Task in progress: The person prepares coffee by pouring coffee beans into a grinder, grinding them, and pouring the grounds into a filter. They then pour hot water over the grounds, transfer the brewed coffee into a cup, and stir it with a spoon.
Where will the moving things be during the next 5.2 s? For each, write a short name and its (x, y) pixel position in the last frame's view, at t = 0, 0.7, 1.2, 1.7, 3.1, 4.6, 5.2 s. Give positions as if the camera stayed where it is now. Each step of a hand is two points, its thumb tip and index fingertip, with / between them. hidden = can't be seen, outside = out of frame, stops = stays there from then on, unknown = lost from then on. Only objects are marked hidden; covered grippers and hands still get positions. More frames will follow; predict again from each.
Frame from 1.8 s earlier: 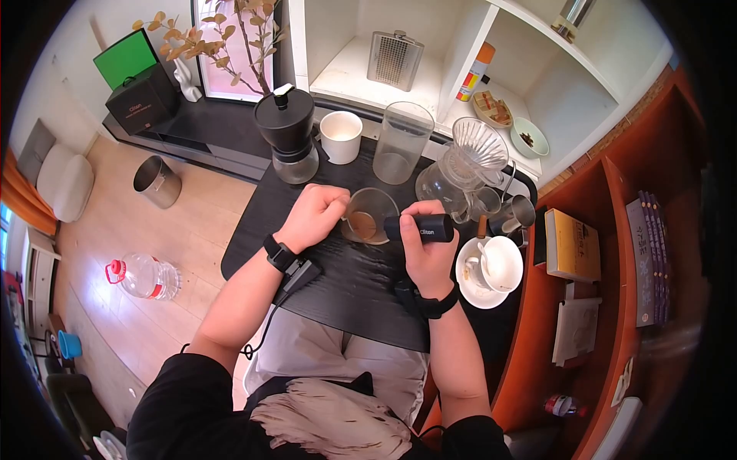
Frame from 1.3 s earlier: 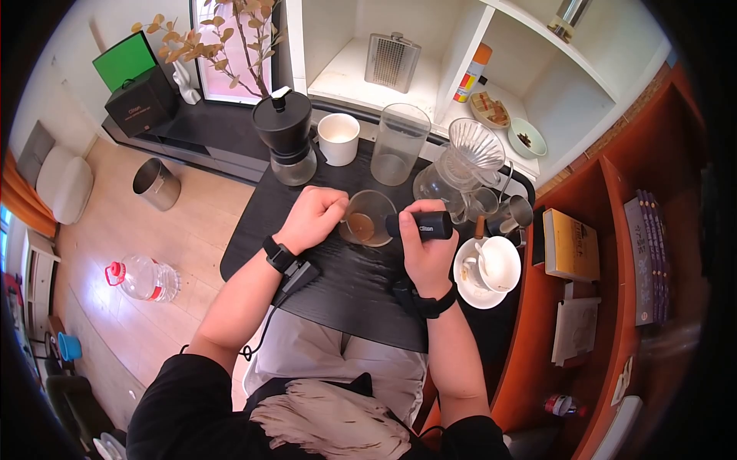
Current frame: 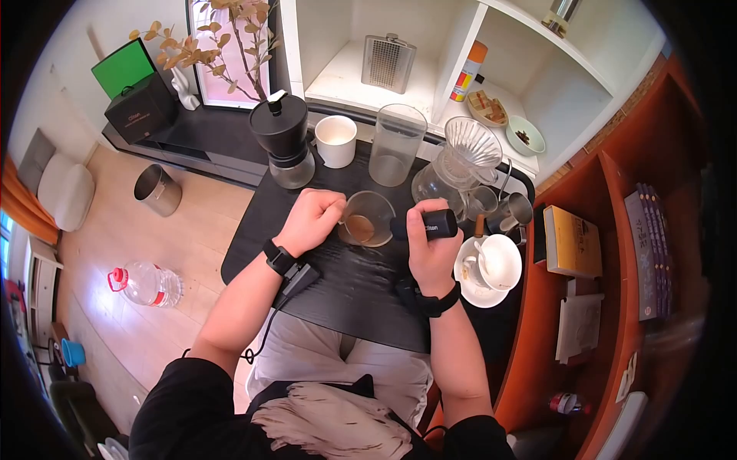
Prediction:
black handheld milk frother: (424, 225) (414, 224) (416, 225) (418, 229) (419, 223) (409, 238) (418, 232)
right hand: (407, 209)/(414, 212) (396, 212)/(403, 210) (396, 211)/(403, 210) (397, 216)/(404, 216) (402, 206)/(407, 209) (377, 225)/(388, 223) (394, 215)/(402, 218)

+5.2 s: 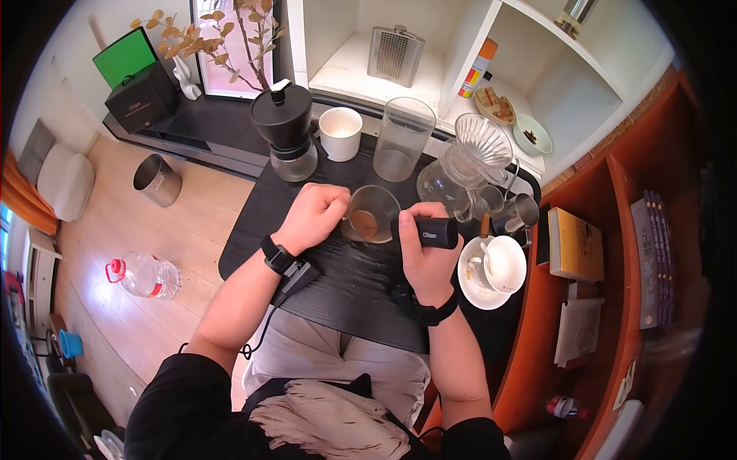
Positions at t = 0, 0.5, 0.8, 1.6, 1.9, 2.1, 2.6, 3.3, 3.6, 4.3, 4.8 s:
black handheld milk frother: (425, 231) (419, 232) (416, 234) (413, 243) (422, 235) (419, 231) stops
right hand: (400, 213)/(408, 216) (392, 216)/(401, 215) (387, 219)/(398, 216) (380, 228)/(395, 218) (391, 222)/(405, 219) (394, 217)/(405, 216) (401, 209)/(411, 210) (400, 214)/(408, 214) (398, 215)/(407, 215) (403, 209)/(411, 211) (399, 213)/(407, 214)

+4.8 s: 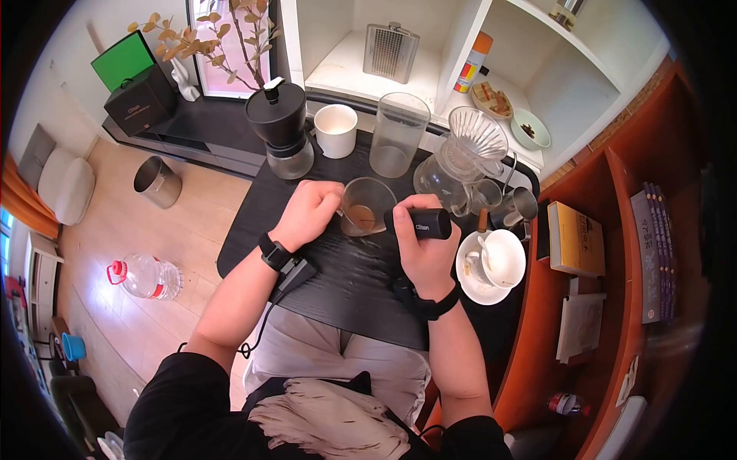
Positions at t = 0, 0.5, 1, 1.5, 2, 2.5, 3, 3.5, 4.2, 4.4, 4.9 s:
black handheld milk frother: (419, 223) (420, 223) (414, 225) (416, 224) (411, 227) (424, 220) (434, 215) (436, 220) (428, 220) (425, 222) (435, 217)
right hand: (393, 208)/(402, 209) (394, 209)/(403, 209) (387, 210)/(397, 210) (388, 209)/(398, 209) (381, 214)/(395, 210) (402, 207)/(413, 204) (404, 206)/(415, 203) (414, 208)/(420, 206) (410, 210)/(417, 209) (411, 205)/(419, 202) (416, 202)/(425, 200)

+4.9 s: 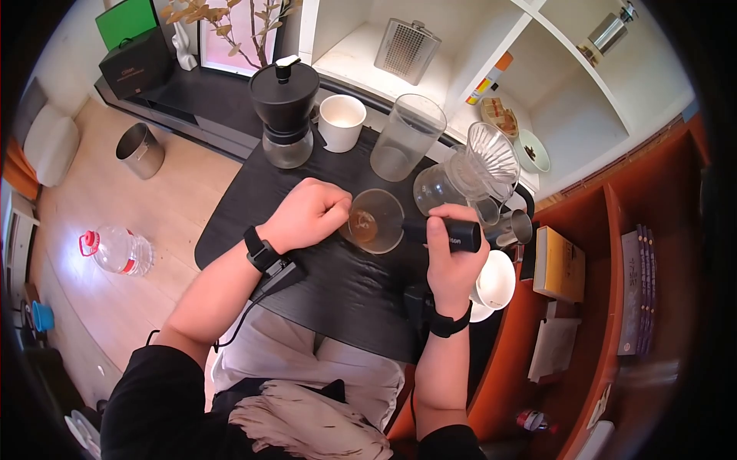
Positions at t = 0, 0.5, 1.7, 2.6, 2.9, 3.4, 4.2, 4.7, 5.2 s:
black handheld milk frother: (442, 233) (436, 232) (435, 236) (428, 230) (430, 232) (440, 236) (442, 227) (439, 227) (423, 237)
right hand: (426, 216)/(434, 215) (417, 222)/(423, 216) (436, 217)/(434, 216) (426, 216)/(425, 217) (420, 218)/(419, 221) (427, 217)/(430, 219) (430, 211)/(430, 216) (435, 211)/(433, 216) (417, 218)/(420, 220)

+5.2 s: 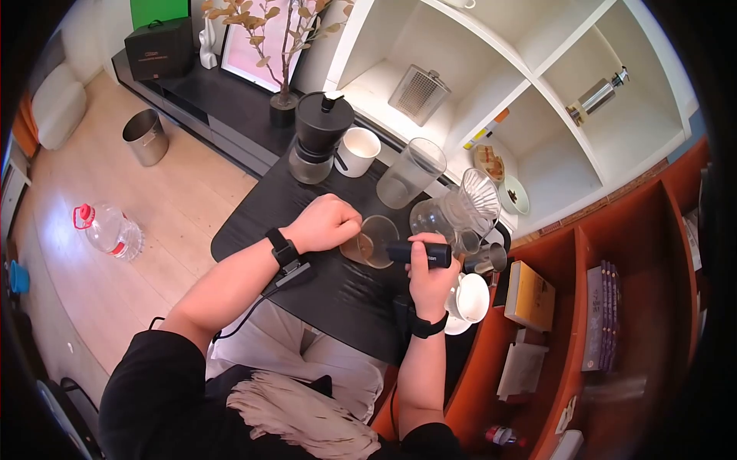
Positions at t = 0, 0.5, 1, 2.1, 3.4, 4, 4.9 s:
black handheld milk frother: (419, 254) (427, 252) (429, 251) (430, 242) (433, 245) (427, 244) (426, 249)
right hand: (417, 239)/(418, 241) (419, 240)/(420, 240) (422, 236)/(423, 236) (418, 231)/(422, 225) (424, 237)/(424, 241) (420, 237)/(422, 234) (414, 242)/(419, 238)

